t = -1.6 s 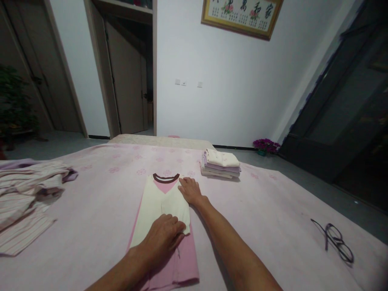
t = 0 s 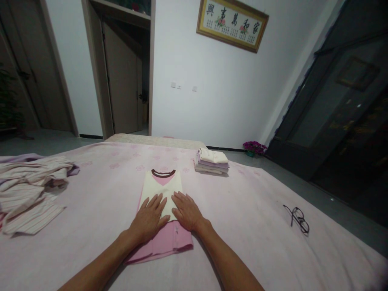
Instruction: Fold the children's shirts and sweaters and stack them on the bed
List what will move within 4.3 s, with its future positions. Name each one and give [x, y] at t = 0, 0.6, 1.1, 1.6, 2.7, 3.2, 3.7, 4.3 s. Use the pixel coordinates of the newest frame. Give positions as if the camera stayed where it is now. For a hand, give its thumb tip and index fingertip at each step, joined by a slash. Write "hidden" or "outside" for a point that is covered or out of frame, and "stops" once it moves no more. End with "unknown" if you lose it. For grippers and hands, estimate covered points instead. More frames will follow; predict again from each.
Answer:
left hand: [169, 216]/[167, 199] [169, 216]/[168, 200] [168, 216]/[168, 200] [168, 216]/[168, 200] [167, 216]/[168, 202] [148, 203]/[151, 202] [135, 220]/[144, 219] [137, 219]/[145, 218]
right hand: [173, 210]/[171, 197] [174, 210]/[172, 197] [174, 209]/[172, 198] [175, 209]/[172, 198] [175, 209]/[172, 198] [184, 201]/[179, 201] [186, 216]/[179, 216] [184, 215]/[176, 210]

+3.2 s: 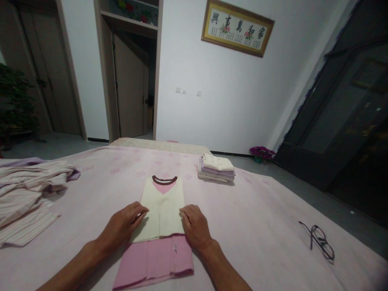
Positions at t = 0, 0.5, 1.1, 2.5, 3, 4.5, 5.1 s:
pink and cream child's shirt: [161, 223] [160, 223] [160, 223] [161, 202] [161, 201] [159, 203] [158, 207]
left hand: [144, 215]/[148, 214] [130, 236]/[139, 234] [132, 234]/[141, 232] [144, 199]/[142, 193] [137, 221]/[146, 207] [141, 197]/[142, 194] [144, 205]/[145, 193]
right hand: [184, 214]/[179, 213] [186, 232]/[179, 233] [183, 232]/[175, 225] [183, 200]/[183, 191] [182, 220]/[177, 204] [183, 186]/[181, 188] [178, 198]/[176, 187]

